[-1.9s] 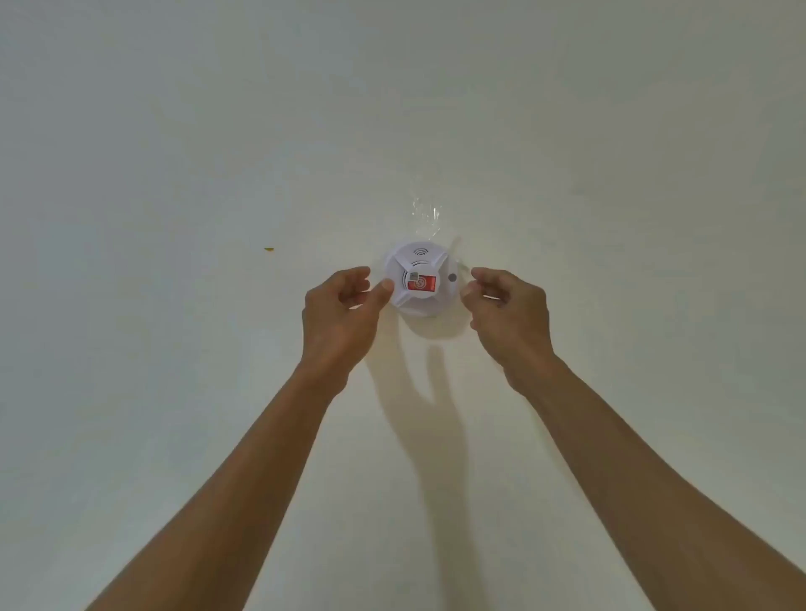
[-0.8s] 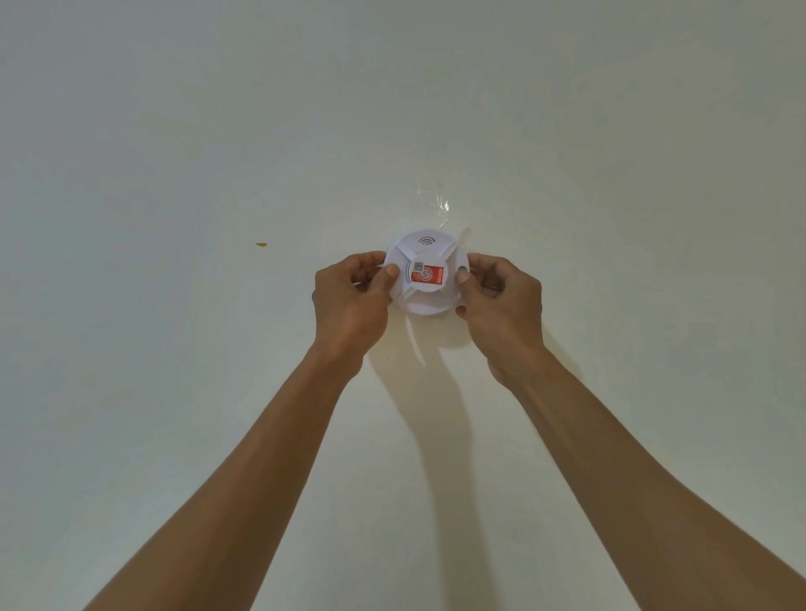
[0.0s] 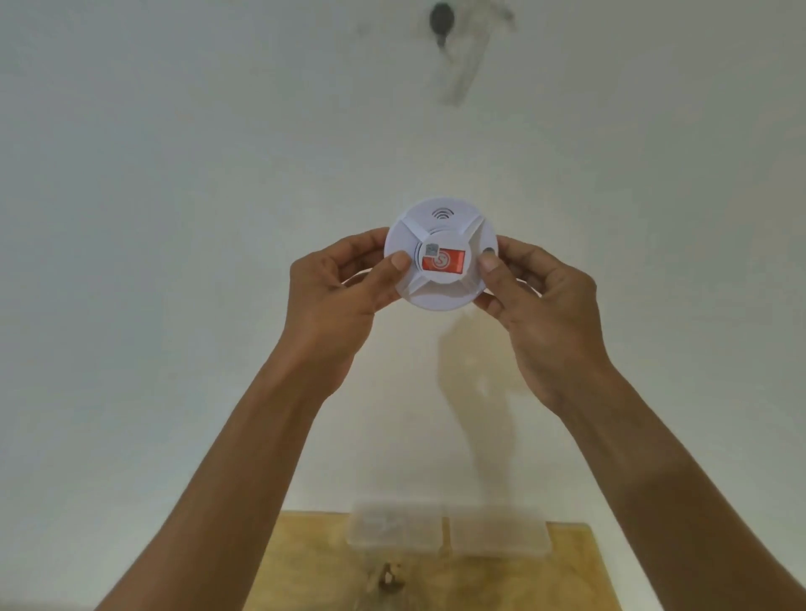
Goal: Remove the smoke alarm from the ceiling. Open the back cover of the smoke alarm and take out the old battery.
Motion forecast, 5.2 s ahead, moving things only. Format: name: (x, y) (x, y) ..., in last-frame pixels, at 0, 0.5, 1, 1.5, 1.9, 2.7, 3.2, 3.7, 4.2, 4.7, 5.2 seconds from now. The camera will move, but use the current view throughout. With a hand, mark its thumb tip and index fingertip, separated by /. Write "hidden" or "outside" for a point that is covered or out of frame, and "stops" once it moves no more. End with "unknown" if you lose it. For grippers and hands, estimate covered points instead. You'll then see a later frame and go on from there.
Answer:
white round smoke alarm: (441, 253) (435, 512) (429, 610) outside outside outside stops
left hand: (401, 257)/(400, 238) (407, 520)/(404, 498) outside/(395, 593) outside outside outside outside outside outside outside outside
right hand: (488, 256)/(486, 240) (466, 521)/(465, 501) outside outside outside outside outside outside outside outside/(481, 584) outside

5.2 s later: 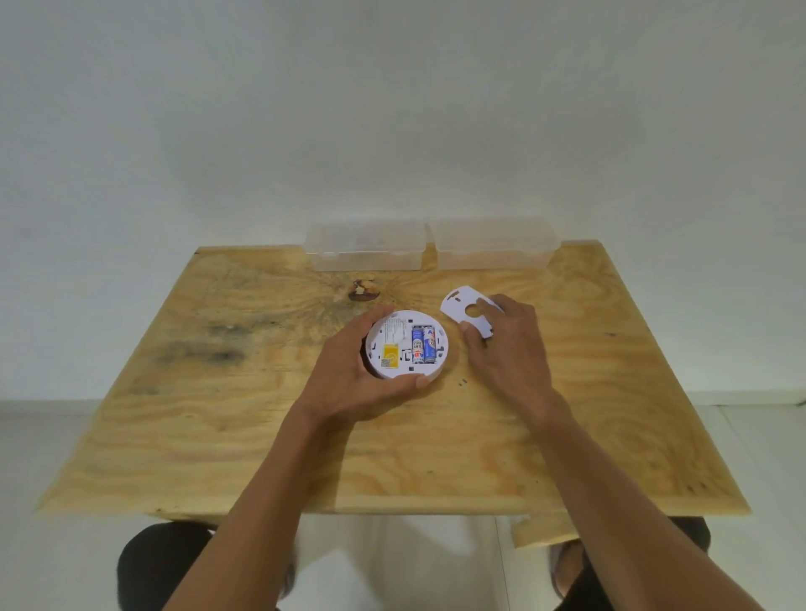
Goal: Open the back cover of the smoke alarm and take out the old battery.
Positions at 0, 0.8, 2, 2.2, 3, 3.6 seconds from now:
blue battery: (418, 345) hidden (418, 343) (428, 308) (450, 321) (448, 328)
right hand: (467, 325)/(478, 308) (417, 348)/(410, 335) (420, 322)/(412, 315) (429, 294)/(416, 285) (432, 321)/(430, 328) (418, 324)/(431, 324)

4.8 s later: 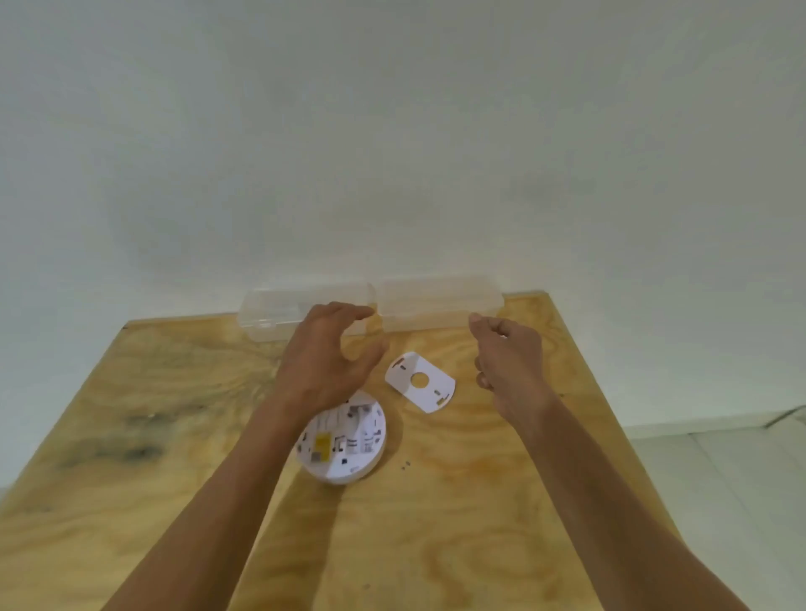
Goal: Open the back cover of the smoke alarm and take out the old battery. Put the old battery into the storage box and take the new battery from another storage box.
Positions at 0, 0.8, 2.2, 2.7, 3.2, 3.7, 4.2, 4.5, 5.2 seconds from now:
blue battery: hidden hidden (438, 382) (430, 383) (470, 383) (479, 332) (443, 305) (432, 324) (435, 325)
blue battery: hidden hidden hidden hidden hidden hidden (445, 302) (434, 324) (442, 344)
clear plastic storage box: (438, 302) (426, 326) (432, 325) (433, 324) (431, 326) (437, 320) (431, 319) (430, 319) (436, 320)
left hand: (385, 340)/(371, 306) (391, 357)/(388, 321) (383, 363)/(389, 327) (392, 353)/(391, 309) (390, 352)/(394, 299) (387, 361)/(388, 290) (379, 361)/(384, 276) (383, 368)/(381, 281) (382, 366)/(380, 291)
right hand: (473, 315)/(468, 326) (473, 324)/(462, 345) (416, 329)/(401, 351) (412, 327)/(396, 351) (459, 320)/(448, 347) (466, 269)/(453, 298) (443, 312)/(438, 292) (434, 330)/(428, 315) (462, 286)/(456, 265)

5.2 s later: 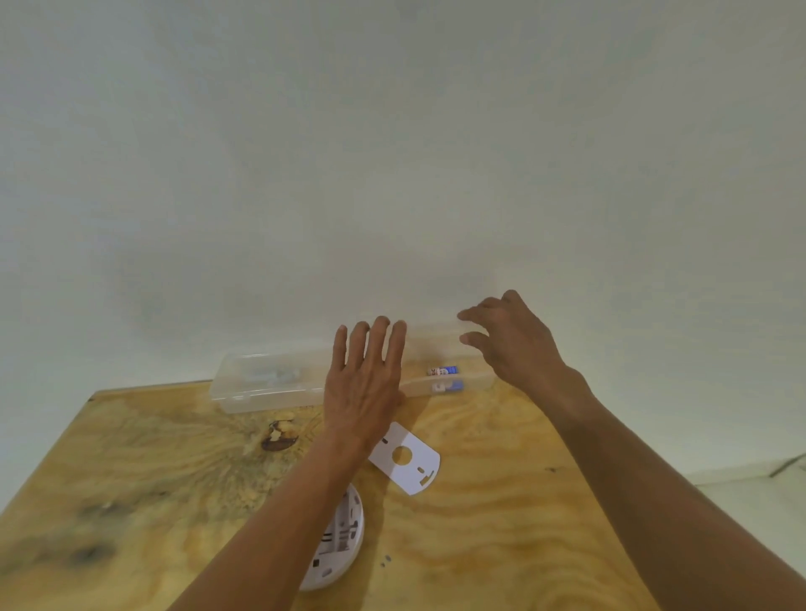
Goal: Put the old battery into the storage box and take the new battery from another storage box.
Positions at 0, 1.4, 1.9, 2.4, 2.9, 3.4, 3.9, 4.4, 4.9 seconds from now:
clear plastic storage box: (273, 380) (291, 379) (285, 379) (282, 379) (279, 374) (288, 373) (281, 372) (289, 368) (288, 366)
left hand: (388, 403)/(388, 329) (287, 414)/(281, 372) (240, 419)/(238, 378) (240, 415)/(238, 376) (238, 415)/(233, 352) (251, 413)/(222, 344) (241, 401)/(216, 350) (250, 411)/(213, 344) (224, 401)/(208, 333)
right hand: (466, 326)/(460, 306) (345, 395)/(346, 407) (320, 384)/(323, 396) (281, 388)/(284, 403) (234, 372)/(235, 387) (239, 381)/(255, 384) (242, 377)/(244, 375) (246, 378)/(246, 380) (222, 381)/(249, 400)

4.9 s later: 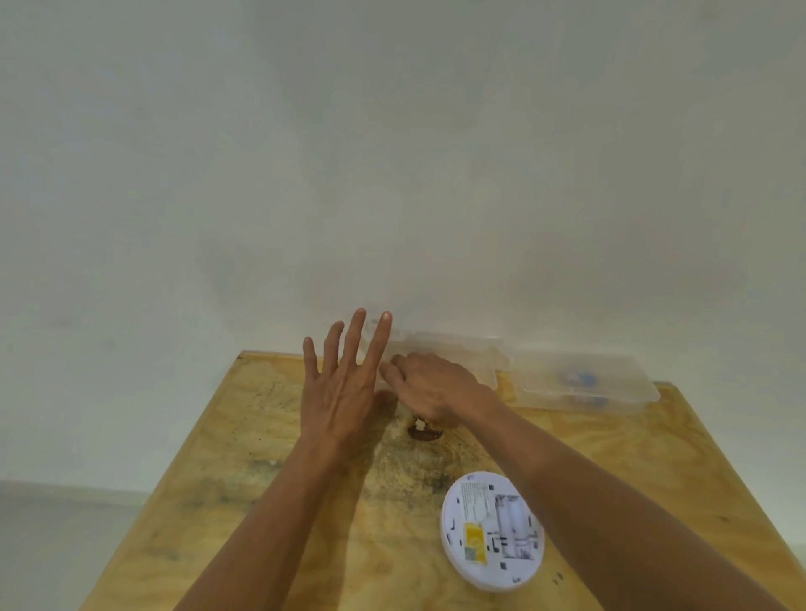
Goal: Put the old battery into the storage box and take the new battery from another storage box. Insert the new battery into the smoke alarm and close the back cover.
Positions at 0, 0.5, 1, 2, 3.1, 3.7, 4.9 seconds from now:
silver-white battery: hidden hidden hidden hidden (616, 457) (622, 519) (548, 561)
silver-white battery: hidden hidden hidden hidden (597, 441) (609, 506) (559, 506)
clear plastic storage box: (438, 359) (439, 360) (440, 362) (435, 370) (432, 376) stops
left hand: (367, 382)/(376, 314) (383, 387)/(376, 314) (392, 387)/(380, 316) (378, 404)/(375, 356) (415, 410)/(396, 383) (520, 558)/(470, 459) (529, 587)/(483, 488)
right hand: (382, 363)/(393, 385) (394, 366)/(401, 384) (373, 365)/(383, 373) (507, 365)/(500, 360) (590, 417)/(599, 421) (589, 460)/(566, 460) (510, 500)/(528, 508)

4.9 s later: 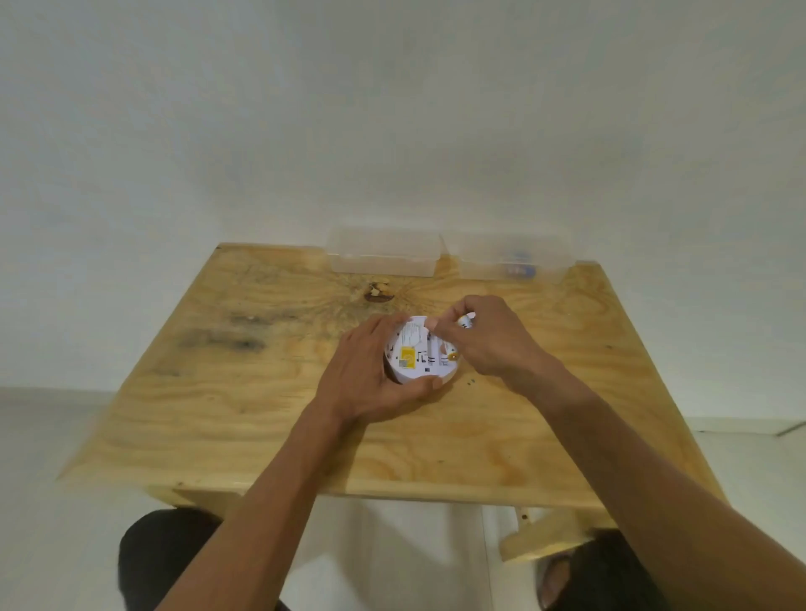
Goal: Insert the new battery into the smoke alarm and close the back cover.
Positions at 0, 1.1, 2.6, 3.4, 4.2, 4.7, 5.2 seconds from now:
silver-white battery: (467, 320) (457, 338) (496, 353) (446, 345) stops
right hand: (429, 316)/(446, 325) (433, 339)/(440, 333) (481, 333)/(467, 326) (429, 318)/(439, 308) (441, 332)/(447, 342) (429, 337)/(437, 340) (471, 299)/(468, 300)

